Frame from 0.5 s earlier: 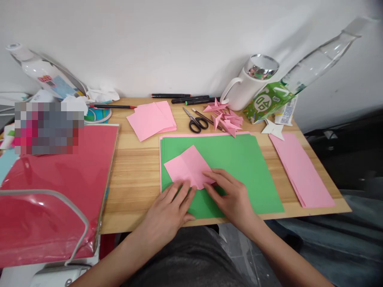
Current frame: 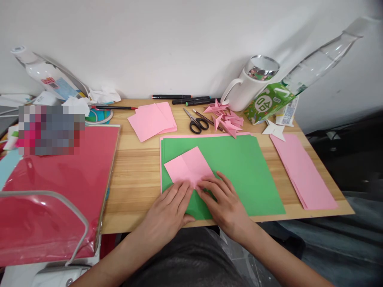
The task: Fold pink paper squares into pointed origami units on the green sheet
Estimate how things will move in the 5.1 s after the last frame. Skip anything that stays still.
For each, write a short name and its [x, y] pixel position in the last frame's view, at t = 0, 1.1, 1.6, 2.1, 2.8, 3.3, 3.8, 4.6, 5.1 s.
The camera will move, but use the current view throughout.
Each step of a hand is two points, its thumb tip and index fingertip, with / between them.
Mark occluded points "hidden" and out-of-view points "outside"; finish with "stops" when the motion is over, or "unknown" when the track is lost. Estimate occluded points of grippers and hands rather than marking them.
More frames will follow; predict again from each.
pink paper square being folded: [189, 169] [189, 170] [180, 155] [181, 157] [188, 158] stops
left hand: [196, 217]/[192, 187] [179, 207]/[180, 187] [174, 180]/[167, 160] [176, 181]/[178, 168] [178, 187]/[184, 177] [177, 187]/[184, 179] [178, 188]/[184, 178] [179, 189]/[185, 175] [179, 188]/[187, 175]
right hand: [207, 199]/[195, 191] [205, 201]/[195, 192] [189, 179]/[184, 173] [191, 187]/[181, 166] [195, 178]/[195, 179] [191, 165]/[192, 166] [189, 163]/[190, 165] [190, 171]/[190, 170] [194, 176]/[188, 172]

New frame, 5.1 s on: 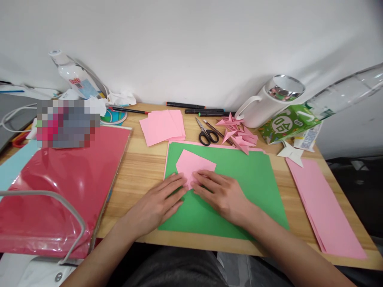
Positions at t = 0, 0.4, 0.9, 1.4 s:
right hand: [199, 191]/[193, 185] [198, 194]/[192, 187] [197, 198]/[191, 190] [197, 199]/[191, 190]

